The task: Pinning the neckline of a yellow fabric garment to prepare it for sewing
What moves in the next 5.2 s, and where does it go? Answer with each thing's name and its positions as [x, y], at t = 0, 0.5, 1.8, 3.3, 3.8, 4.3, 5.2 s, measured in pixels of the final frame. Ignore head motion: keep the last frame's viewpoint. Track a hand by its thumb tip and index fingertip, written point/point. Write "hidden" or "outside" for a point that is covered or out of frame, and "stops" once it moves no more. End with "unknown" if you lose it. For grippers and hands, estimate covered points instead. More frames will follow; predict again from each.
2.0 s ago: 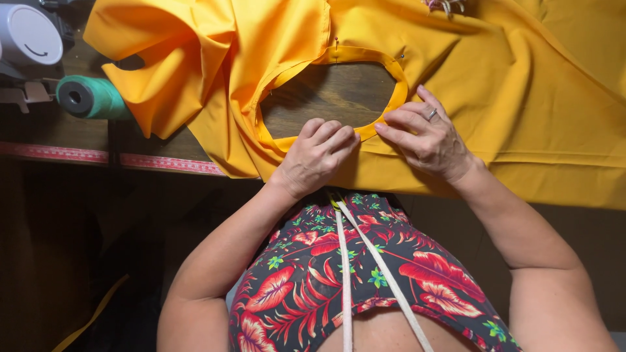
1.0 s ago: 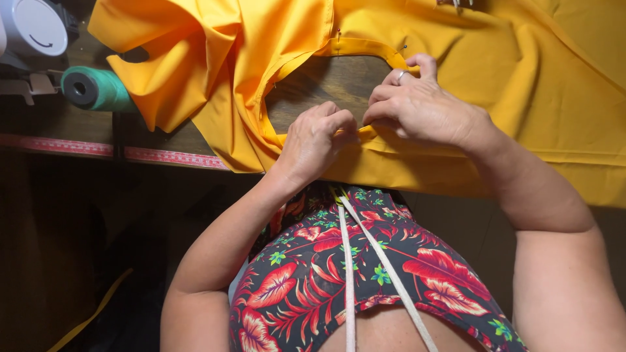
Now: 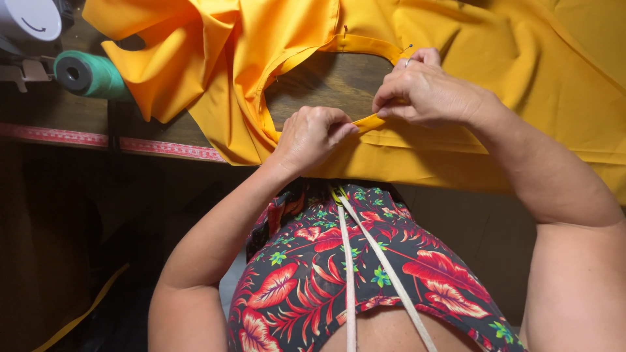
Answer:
yellow fabric garment: [396, 53] [390, 52] [387, 47] [399, 46] [406, 62] stops
left hand: [353, 128]/[347, 128] [364, 130]/[354, 128] [359, 125]/[355, 125] [362, 120]/[363, 120] [356, 118]/[354, 126] [356, 122]/[353, 130] [343, 118]/[340, 120]
right hand: [381, 118]/[379, 114] [382, 115]/[387, 115] [380, 115]/[380, 106] [380, 111]/[380, 103] [386, 104]/[380, 106] stops

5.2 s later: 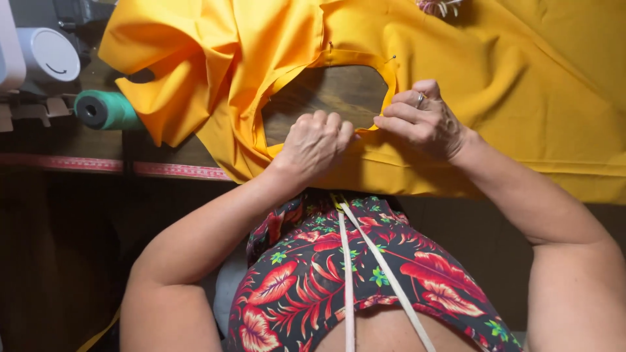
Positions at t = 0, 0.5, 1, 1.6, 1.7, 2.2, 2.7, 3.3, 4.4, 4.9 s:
yellow fabric garment: [401, 76] [399, 69] [397, 76] [403, 67] [404, 67] [414, 65] [414, 66] [411, 68] [400, 80] [400, 78]
left hand: [342, 133]/[339, 135] [340, 150]/[336, 151] [353, 147]/[325, 138] [352, 153]/[319, 148] [350, 153]/[322, 147] [339, 146]/[320, 139] [346, 145]/[319, 135] [343, 148]/[333, 133] [332, 137]/[345, 134] [336, 140]/[342, 138]
right hand: [378, 121]/[381, 122] [373, 122]/[379, 124] [372, 127]/[371, 124] [366, 135]/[365, 137] [375, 135]/[371, 135] [367, 141]/[365, 126] [357, 127]/[365, 129] [351, 128]/[357, 125] unknown

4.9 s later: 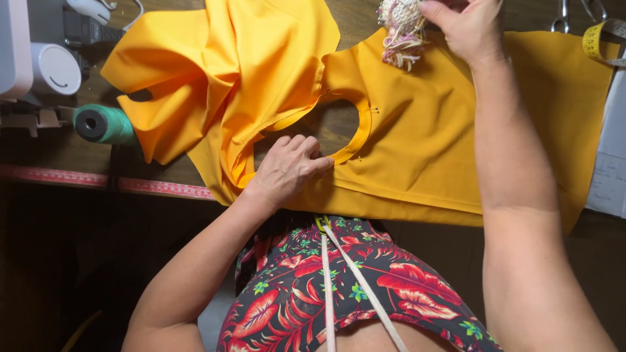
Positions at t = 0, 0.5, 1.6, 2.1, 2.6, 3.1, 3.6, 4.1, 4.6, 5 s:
yellow fabric garment: [379, 115] [375, 115] [377, 116] [374, 116] [370, 114] [368, 113] [367, 114] [367, 114] [372, 120] [373, 122]
small sewing pin: hidden hidden hidden [327, 158] [327, 156] [325, 156] [324, 161] [331, 171] stops
left hand: [321, 167]/[327, 166] [324, 162]/[327, 161] [321, 161]/[318, 167] [322, 165]/[319, 166] [322, 162]/[322, 166] [320, 166]/[321, 167] [320, 166]/[317, 170] [300, 173]/[285, 172] [319, 157]/[315, 143] [352, 150]/[358, 90]
right hand: [422, 0]/outside [460, 14]/[468, 2] [328, 145]/[329, 144] [327, 150]/[330, 150] [329, 150]/[330, 147] [326, 145]/[323, 143] [325, 152]/[323, 152] [374, 150]/[390, 112] [374, 161]/[393, 112] [367, 171]/[389, 121]

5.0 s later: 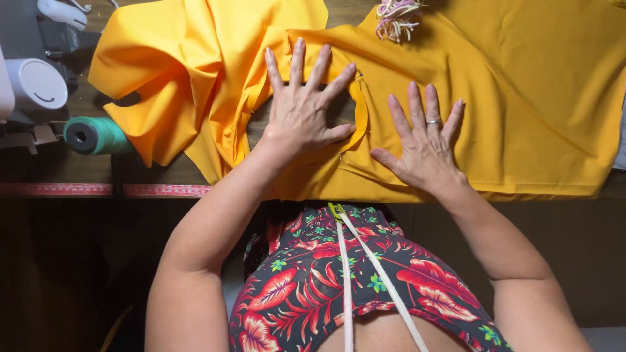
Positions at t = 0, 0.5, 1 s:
left hand: [354, 131]/[355, 67] [350, 161]/[357, 125] [334, 121]/[329, 101]
right hand: [372, 152]/[391, 97] [372, 147]/[382, 97] [353, 114]/[355, 114]

